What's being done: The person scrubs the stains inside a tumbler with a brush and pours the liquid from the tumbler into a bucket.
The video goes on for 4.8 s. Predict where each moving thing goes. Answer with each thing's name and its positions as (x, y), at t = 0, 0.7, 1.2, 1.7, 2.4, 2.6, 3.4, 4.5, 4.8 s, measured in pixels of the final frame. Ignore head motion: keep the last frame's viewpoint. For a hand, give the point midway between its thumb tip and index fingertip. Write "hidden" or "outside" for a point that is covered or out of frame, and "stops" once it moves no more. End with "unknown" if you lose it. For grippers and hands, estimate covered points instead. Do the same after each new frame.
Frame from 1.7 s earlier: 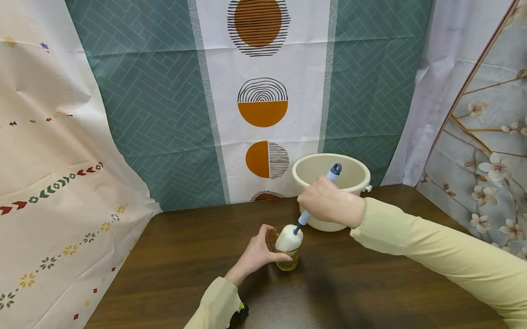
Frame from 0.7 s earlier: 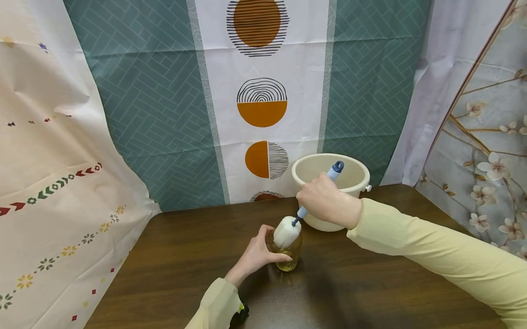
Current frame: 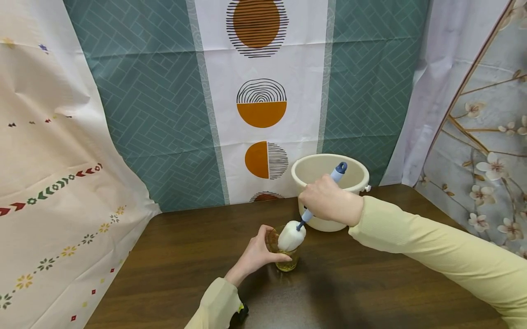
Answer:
blue-handled sponge brush: (313, 207) (303, 215) (304, 218) (305, 219) (311, 214) (311, 212) (314, 214) (313, 206) (314, 207)
right hand: (312, 204) (304, 208) (301, 215) (304, 215) (313, 209) (313, 207) (315, 210) (314, 202) (315, 204)

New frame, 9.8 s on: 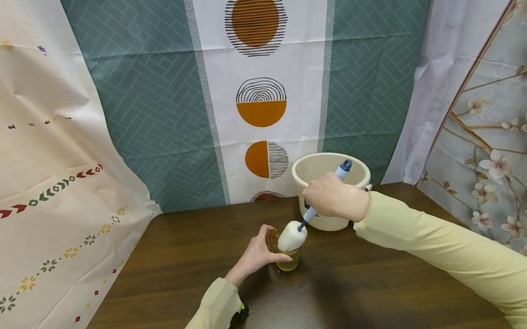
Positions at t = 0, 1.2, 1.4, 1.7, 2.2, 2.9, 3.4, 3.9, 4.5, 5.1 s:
blue-handled sponge brush: (315, 207) (304, 208) (304, 210) (303, 212) (302, 216) (303, 219) (304, 219) (301, 217) (301, 216) (303, 212)
right hand: (316, 201) (304, 203) (303, 206) (299, 208) (300, 210) (304, 212) (302, 216) (299, 213) (301, 208) (303, 207)

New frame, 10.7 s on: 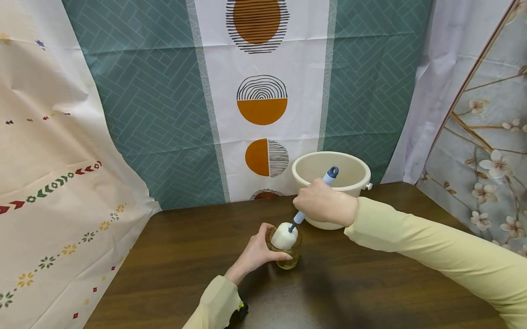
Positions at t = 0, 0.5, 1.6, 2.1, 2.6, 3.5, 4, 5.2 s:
right hand: (306, 204) (306, 203) (300, 204) (298, 211) (305, 216) (299, 208) stops

